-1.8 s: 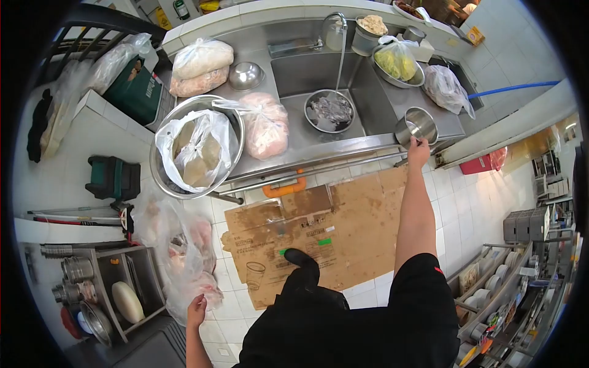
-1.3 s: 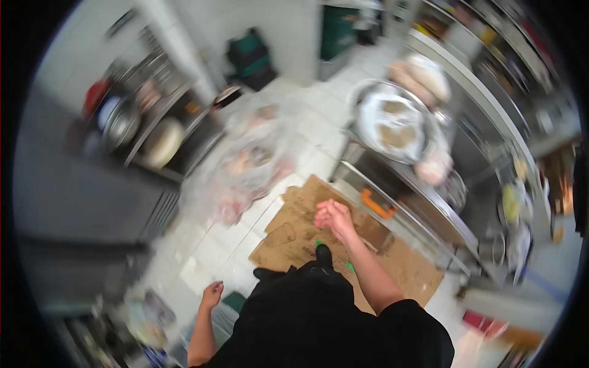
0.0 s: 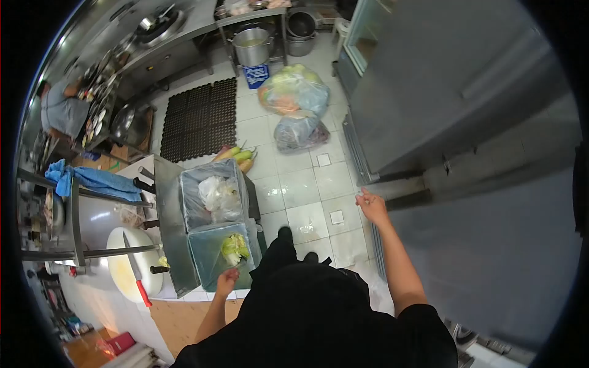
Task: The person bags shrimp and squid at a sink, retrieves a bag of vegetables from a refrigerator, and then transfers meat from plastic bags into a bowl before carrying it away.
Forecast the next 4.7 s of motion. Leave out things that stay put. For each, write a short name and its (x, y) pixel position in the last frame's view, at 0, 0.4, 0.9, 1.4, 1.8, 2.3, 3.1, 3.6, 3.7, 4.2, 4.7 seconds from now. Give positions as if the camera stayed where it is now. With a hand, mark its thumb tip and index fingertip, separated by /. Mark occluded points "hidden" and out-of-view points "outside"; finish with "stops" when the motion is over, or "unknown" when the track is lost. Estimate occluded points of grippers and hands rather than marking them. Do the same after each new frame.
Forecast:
left hand: (236, 274)/(237, 270) (218, 206)/(219, 204) (203, 113)/(204, 114) (190, 128)/(191, 127) (190, 42)/(191, 43) outside outside outside outside outside outside
right hand: (357, 199)/(360, 198) (351, 207)/(352, 215) (334, 139)/(334, 145) (296, 66)/(296, 66) (274, 59)/(278, 62) outside outside outside outside outside outside

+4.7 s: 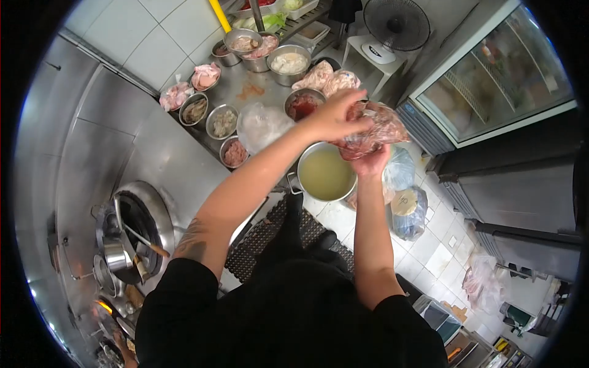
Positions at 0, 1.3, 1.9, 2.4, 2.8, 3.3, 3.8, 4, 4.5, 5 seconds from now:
small steel bowl of pale meat: hidden (269, 179) (363, 201) (464, 203) (502, 244) (505, 262) (507, 313) (500, 325) (479, 356) outside
larger clear plastic meat bag: (361, 143) (442, 270) (468, 301) (466, 336) (462, 347) (468, 361) (459, 366) outside outside outside
smaller clear plastic meat bag: (377, 125) (445, 281) (464, 313) (465, 342) (462, 352) (470, 361) (464, 365) outside outside outside
left hand: (367, 126)/(365, 93) (255, 178)/(258, 169) (358, 202)/(356, 204) (467, 200)/(463, 198) (506, 242)/(504, 241) (508, 263)/(508, 261) (511, 312)/(511, 311) (504, 323)/(505, 322) (484, 356)/(484, 354) outside
right hand: (386, 134)/(368, 119) (449, 292)/(449, 278) (471, 318)/(473, 306) (467, 347)/(473, 338) (462, 358)/(466, 351) outside/(471, 364) outside outside outside outside

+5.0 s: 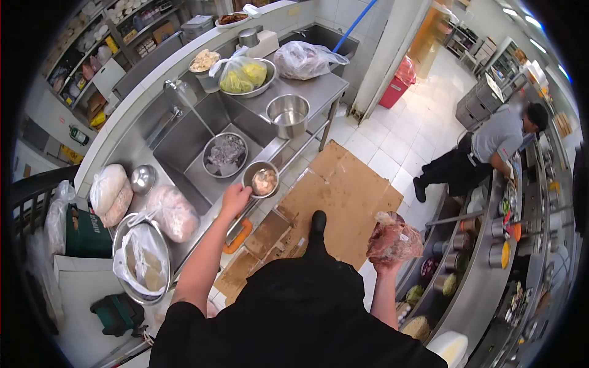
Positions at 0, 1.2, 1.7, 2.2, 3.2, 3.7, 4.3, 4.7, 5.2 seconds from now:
small steel bowl of pale meat: (261, 179) (281, 106) stops
larger clear plastic meat bag: (388, 225) (331, 81) (336, 72) (339, 82) (336, 83) (337, 55) (296, 63) (287, 66) (288, 57)
smaller clear plastic meat bag: (396, 244) (344, 96) (341, 83) (323, 95) (322, 87) (315, 92) stops
left hand: (248, 189)/(246, 195) (275, 111)/(271, 119) (348, 77)/(330, 59) (331, 93)/(316, 80) (327, 85)/(320, 74) (331, 58)/(327, 59) (292, 47)/(293, 56) (291, 54)/(284, 58) (273, 49)/(275, 46)
right hand: (405, 239)/(391, 229) (348, 83)/(337, 83) (345, 76)/(339, 78) (339, 77)/(346, 81) (337, 82)/(340, 80) (340, 59)/(337, 56) (298, 56)/(297, 53) (292, 57)/(287, 54) (301, 59)/(296, 57)

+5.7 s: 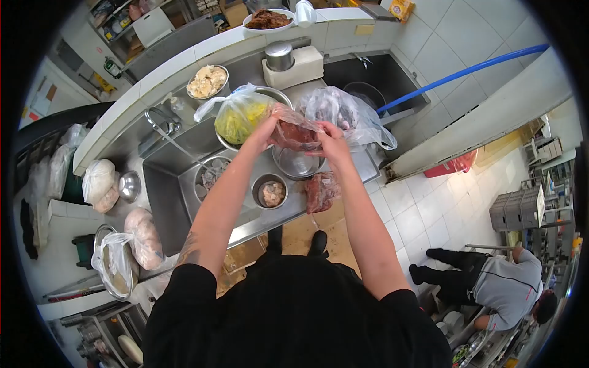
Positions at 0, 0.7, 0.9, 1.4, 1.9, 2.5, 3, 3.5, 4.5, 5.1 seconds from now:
larger clear plastic meat bag: (295, 132) (300, 127) (299, 134) (295, 122) (280, 132) (298, 135) (226, 196) (245, 210) stops
smaller clear plastic meat bag: (320, 192) (320, 192) (320, 192) (320, 192) (320, 192) (320, 192) (320, 192) (323, 191) (351, 150) (312, 147)
large piece of raw red meat: (295, 136) (299, 151) (298, 163) stops
left hand: (284, 110)/(290, 110) (297, 126)/(301, 116) (292, 137)/(297, 132) (294, 121)/(293, 110) (280, 130)/(280, 123) (289, 136)/(289, 130) (230, 195)/(225, 186) (298, 179)/(298, 176) (332, 134)/(328, 131) (305, 107)/(306, 107)
right hand: (317, 130)/(312, 124) (308, 124)/(303, 122) (305, 118)/(301, 117) (300, 136)/(307, 120) (286, 137)/(290, 136) (295, 152)/(294, 143) (342, 162)/(342, 158) (337, 184)/(352, 182) (333, 156)/(360, 149) (311, 143)/(314, 135)

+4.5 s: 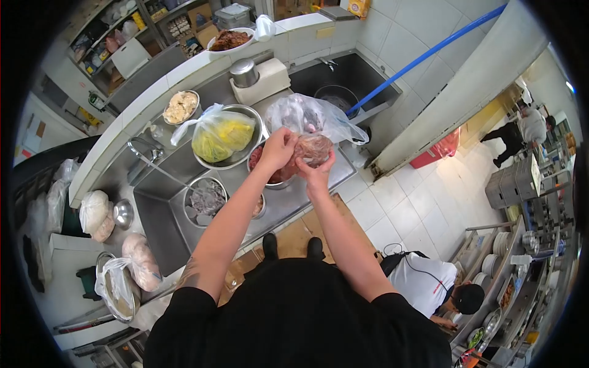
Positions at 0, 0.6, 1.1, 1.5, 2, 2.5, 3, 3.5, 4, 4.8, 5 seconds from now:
smaller clear plastic meat bag: (313, 150) (274, 153) (273, 154) (271, 154) (245, 134) (255, 137) (270, 160) (264, 149) (273, 162) (247, 140) (235, 144)
smaller piece of raw red meat: hidden hidden hidden hidden (244, 136) (243, 127) (254, 153) (240, 154) (235, 157) stops
left hand: (295, 138)/(291, 136) (262, 117)/(265, 117) (274, 131)/(269, 131) (258, 139)/(257, 132) (230, 135)/(235, 135) (248, 147)/(246, 144) (262, 178)/(259, 170) (258, 153)/(260, 143) (264, 147)/(267, 136) (228, 134)/(226, 128) (228, 142)/(230, 135)
right hand: (298, 159)/(326, 148) (274, 150)/(278, 142) (288, 140)/(285, 137) (292, 148)/(286, 143) (302, 141)/(297, 135) (280, 152)/(278, 143) (270, 135)/(274, 133) (266, 136)/(268, 140) (265, 138)/(264, 139) (254, 148)/(252, 130) (237, 147)/(231, 139)

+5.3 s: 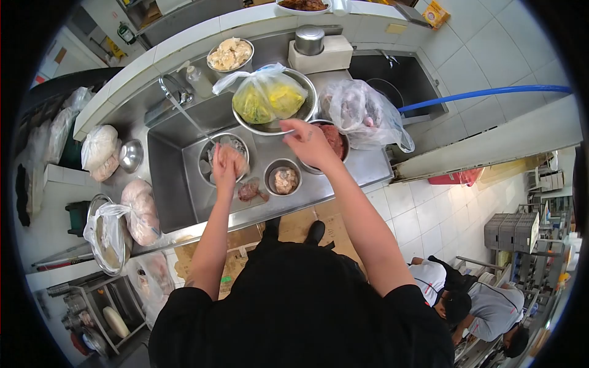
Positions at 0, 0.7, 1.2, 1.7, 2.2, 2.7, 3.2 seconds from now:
deep stainless steel bowl: (324, 147) (319, 147) (327, 147) (325, 148) (322, 147) (354, 166) (455, 206)
smaller clear plastic meat bag: (225, 158) hidden hidden hidden (258, 194) hidden hidden
smaller piece of raw red meat: (331, 141) (318, 146) (329, 144) (330, 149) (322, 146) (354, 165) (455, 205)
left hand: (231, 155)/(218, 144) (285, 165)/(283, 151) (314, 136)/(309, 122) (334, 144)/(335, 127) (259, 139)/(251, 127) (290, 152)/(293, 139) (438, 146)/(442, 143)
right hand: (287, 138)/(282, 124) (329, 144)/(332, 131) (309, 161)/(310, 137) (345, 159)/(352, 152) (339, 161)/(340, 159) (365, 187)/(366, 182) (455, 225)/(453, 224)

